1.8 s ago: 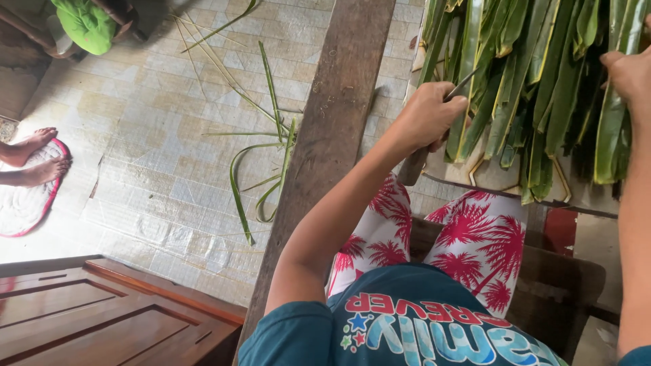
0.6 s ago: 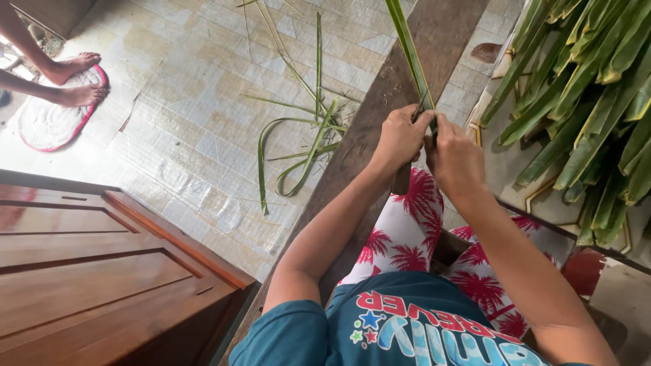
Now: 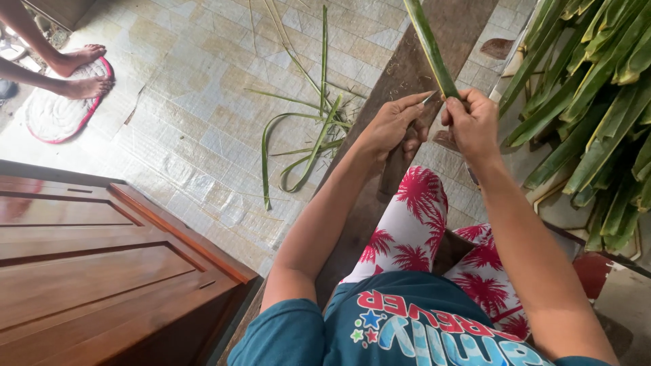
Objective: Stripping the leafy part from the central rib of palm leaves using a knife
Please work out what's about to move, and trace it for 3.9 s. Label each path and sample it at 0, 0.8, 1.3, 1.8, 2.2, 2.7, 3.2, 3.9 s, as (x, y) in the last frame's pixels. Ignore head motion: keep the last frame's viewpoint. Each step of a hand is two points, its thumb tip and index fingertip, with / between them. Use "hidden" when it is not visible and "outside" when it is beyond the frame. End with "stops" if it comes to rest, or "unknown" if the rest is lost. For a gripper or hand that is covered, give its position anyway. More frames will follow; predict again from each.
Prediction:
wooden-handled knife: (403, 147) (399, 151) (385, 149) (378, 141) (375, 139) (372, 133) (361, 123) (323, 112)
palm leaf with central rib: (429, 49) (418, 51) (388, 57) (390, 66) (384, 67) (393, 80) (402, 97) (384, 113)
left hand: (419, 109)/(431, 98) (414, 117)/(425, 100) (406, 107)/(412, 102) (395, 102)/(398, 97) (394, 102)/(397, 97) (388, 94)/(390, 90) (374, 81)/(382, 80) (327, 73)/(332, 73)
right hand: (451, 98)/(445, 100) (440, 107)/(437, 114) (429, 122)/(431, 122) (430, 142)/(433, 141) (440, 151)/(442, 145) (450, 161)/(457, 151) (478, 189)/(477, 178) (530, 227)/(523, 216)

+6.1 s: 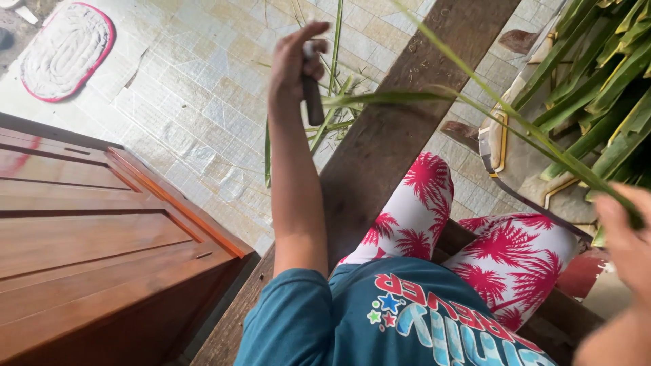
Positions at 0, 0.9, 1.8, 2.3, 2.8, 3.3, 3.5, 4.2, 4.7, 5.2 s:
wooden-handled knife: (311, 83) (402, 94) (371, 92) (372, 89) (373, 88) (373, 89) (381, 94) (393, 109) (391, 96) (382, 106)
palm leaf with central rib: (509, 110) (423, 34) (558, 23) (490, 62) (437, 111) (436, 142) (437, 149) (435, 135) (452, 143) (457, 150)
left hand: (315, 28)/(325, 29) (428, 64)/(420, 65) (381, 48)/(377, 57) (379, 55)/(383, 60) (372, 32)/(385, 45) (379, 43)/(388, 49) (392, 50)/(397, 58) (412, 65)/(410, 73) (396, 60)/(403, 62) (397, 71)/(405, 60)
right hand: (583, 182)/(590, 170) (437, 82)/(436, 77) (533, 57)/(533, 66) (490, 141)/(488, 142) (513, 246)/(509, 247) (552, 328)/(542, 320) (554, 298)/(551, 283) (422, 93)/(420, 92) (436, 87)/(433, 92) (433, 92)/(431, 95)

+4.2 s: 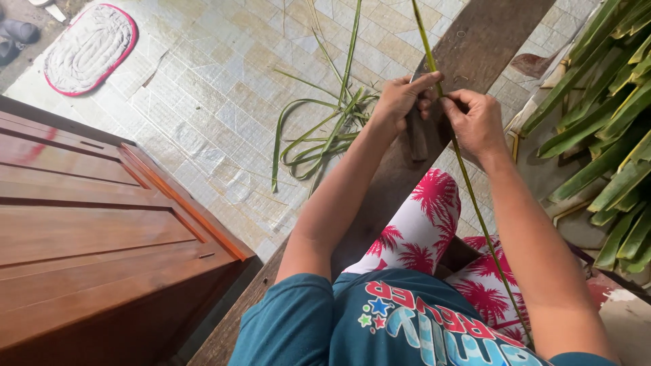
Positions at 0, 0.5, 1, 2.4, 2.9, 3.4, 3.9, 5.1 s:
wooden-handled knife: (414, 117) (412, 104) (403, 113) (396, 112) (390, 111) (378, 99) (359, 86) (406, 120)
palm leaf with central rib: (455, 144) (472, 153) (476, 161) (472, 173) (468, 170) (469, 172) (469, 168) (485, 166)
left hand: (437, 75)/(433, 82) (421, 69)/(427, 71) (422, 80)/(430, 69) (419, 81)/(424, 74) (409, 71)/(412, 66) (391, 62)/(397, 53) (362, 50)/(367, 39) (431, 80)/(441, 68)
right hand: (445, 103)/(442, 102) (459, 98)/(456, 102) (455, 103)/(453, 105) (444, 109)/(444, 106) (446, 115)/(444, 112) (445, 118)/(442, 116) (444, 120)/(442, 119) (467, 100)/(458, 108)

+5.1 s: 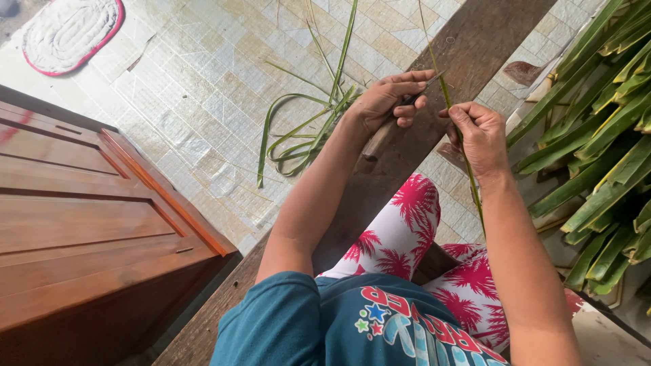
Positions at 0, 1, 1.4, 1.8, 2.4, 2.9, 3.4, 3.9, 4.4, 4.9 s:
wooden-handled knife: (394, 122) (384, 109) (367, 96) (354, 93) (381, 104) (404, 128) (407, 128) (400, 126) (390, 106) (404, 124)
palm leaf with central rib: (469, 173) (471, 173) (473, 179) (472, 179) (473, 179) (463, 185) stops
left hand: (421, 83)/(430, 72) (411, 74)/(416, 74) (383, 54)/(390, 51) (371, 52)/(381, 43) (403, 64)/(413, 59) (435, 98)/(444, 89) (435, 101)/(444, 90) (427, 99)/(435, 91) (402, 69)/(408, 64) (427, 98)/(435, 90)
right hand: (455, 106)/(445, 114) (447, 113)/(440, 120) (443, 121)/(436, 129) (450, 114)/(441, 120) (448, 114)/(441, 120) (458, 106)/(451, 111) (450, 111)/(445, 115) (446, 112)/(442, 113) (442, 118)/(439, 116) (447, 114)/(441, 115)

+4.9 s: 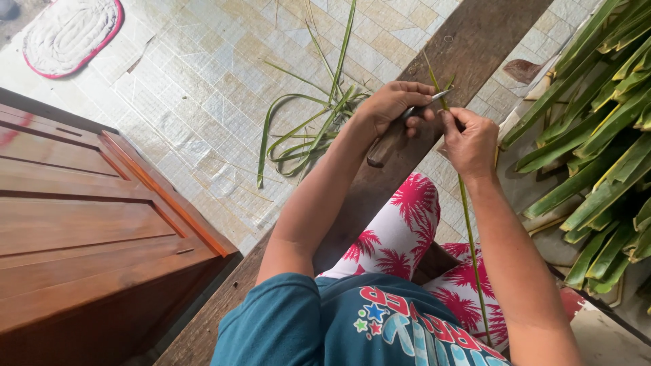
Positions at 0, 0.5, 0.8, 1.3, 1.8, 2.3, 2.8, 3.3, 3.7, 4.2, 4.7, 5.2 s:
wooden-handled knife: (403, 124) (392, 115) (407, 130) (407, 126) (388, 102) (400, 124) (372, 94) (406, 125) (389, 110) (393, 117) (399, 120) (363, 91)
palm leaf with central rib: (463, 189) (462, 186) (472, 186) (481, 189) (479, 188) (477, 187) (477, 190) (456, 186) (460, 191) (459, 189) (463, 201) (459, 189)
left hand: (426, 99)/(433, 91) (413, 81)/(421, 70) (436, 100)/(449, 88) (436, 97)/(443, 91) (403, 63)/(413, 53) (427, 97)/(440, 88) (389, 55)/(395, 44) (432, 100)/(444, 93) (412, 75)/(421, 71) (419, 84)/(428, 75) (419, 90)/(426, 84) (381, 49)/(391, 40)
right hand: (446, 114)/(440, 115) (451, 106)/(441, 113) (464, 103)/(450, 115) (463, 106)/(449, 118) (458, 107)/(449, 120) (458, 108)/(448, 119) (451, 114)/(442, 126) (447, 114)/(446, 121) stops

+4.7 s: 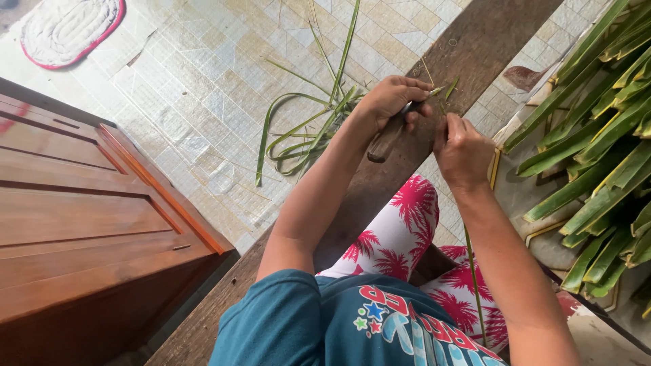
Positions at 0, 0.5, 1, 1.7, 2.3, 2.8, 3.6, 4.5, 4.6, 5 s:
wooden-handled knife: (401, 121) (367, 91) (401, 125) (392, 117) (404, 121) (404, 124) (401, 122) (371, 87) (377, 96) (414, 125)
palm leaf with central rib: (463, 203) (459, 191) (469, 189) (471, 189) (471, 190) (481, 192) (477, 191) (472, 194) (469, 189) (459, 179)
left hand: (422, 92)/(429, 86) (386, 50)/(396, 41) (432, 97)/(445, 91) (424, 82)/(437, 76) (436, 91)/(448, 82) (436, 97)/(444, 92) (431, 93)/(444, 85) (385, 49)/(391, 37) (398, 55)/(405, 45) (441, 98)/(451, 91)
right hand: (443, 118)/(446, 126) (446, 118)/(442, 119) (453, 114)/(446, 124) (458, 113)/(448, 122) (461, 113)/(451, 122) (465, 113)/(454, 122) (464, 111)/(456, 121) (455, 118)/(446, 129) (459, 114)/(449, 124) (462, 110)/(451, 123)

